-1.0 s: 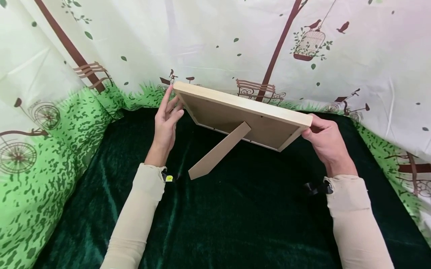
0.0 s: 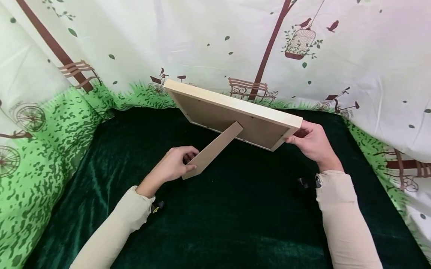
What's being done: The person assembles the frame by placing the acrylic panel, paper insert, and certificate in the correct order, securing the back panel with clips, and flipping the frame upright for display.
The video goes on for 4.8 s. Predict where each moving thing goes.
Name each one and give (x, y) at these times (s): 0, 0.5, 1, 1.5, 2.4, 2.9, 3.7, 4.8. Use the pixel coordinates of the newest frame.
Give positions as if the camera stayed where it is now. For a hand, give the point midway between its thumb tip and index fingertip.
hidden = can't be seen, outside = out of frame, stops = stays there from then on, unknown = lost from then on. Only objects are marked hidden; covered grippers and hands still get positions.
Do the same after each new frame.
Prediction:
wooden picture frame with certificate: (232, 118) (230, 117) (226, 119) (224, 124) (220, 124) (220, 124) (219, 125) (225, 122)
left hand: (201, 162) (191, 154) (183, 147) (180, 145) (194, 104) (209, 93) (212, 99) (219, 103)
right hand: (287, 130) (277, 144) (265, 159) (252, 172) (249, 170) (246, 166) (235, 167) (218, 162)

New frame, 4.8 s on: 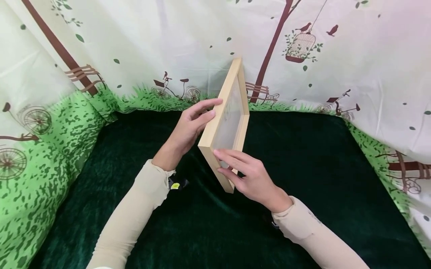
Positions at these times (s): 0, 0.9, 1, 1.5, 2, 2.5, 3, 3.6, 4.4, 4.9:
wooden picture frame with certificate: (228, 124) (228, 125) (228, 125) (228, 125) (228, 124) (230, 121) (235, 120) (237, 116) (235, 125) (234, 127)
left hand: (222, 105) (220, 140) (220, 140) (218, 139) (208, 133) (198, 125) (198, 118) (190, 104) (182, 100) (178, 94)
right hand: (221, 163) (255, 103) (253, 98) (253, 88) (263, 87) (272, 84) (283, 86) (294, 88) (296, 108) (298, 116)

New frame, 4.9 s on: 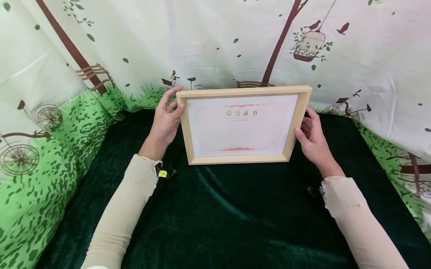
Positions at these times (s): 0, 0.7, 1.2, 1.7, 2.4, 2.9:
left hand: (185, 93) (184, 108) (183, 110) (182, 109) (184, 112) (184, 113)

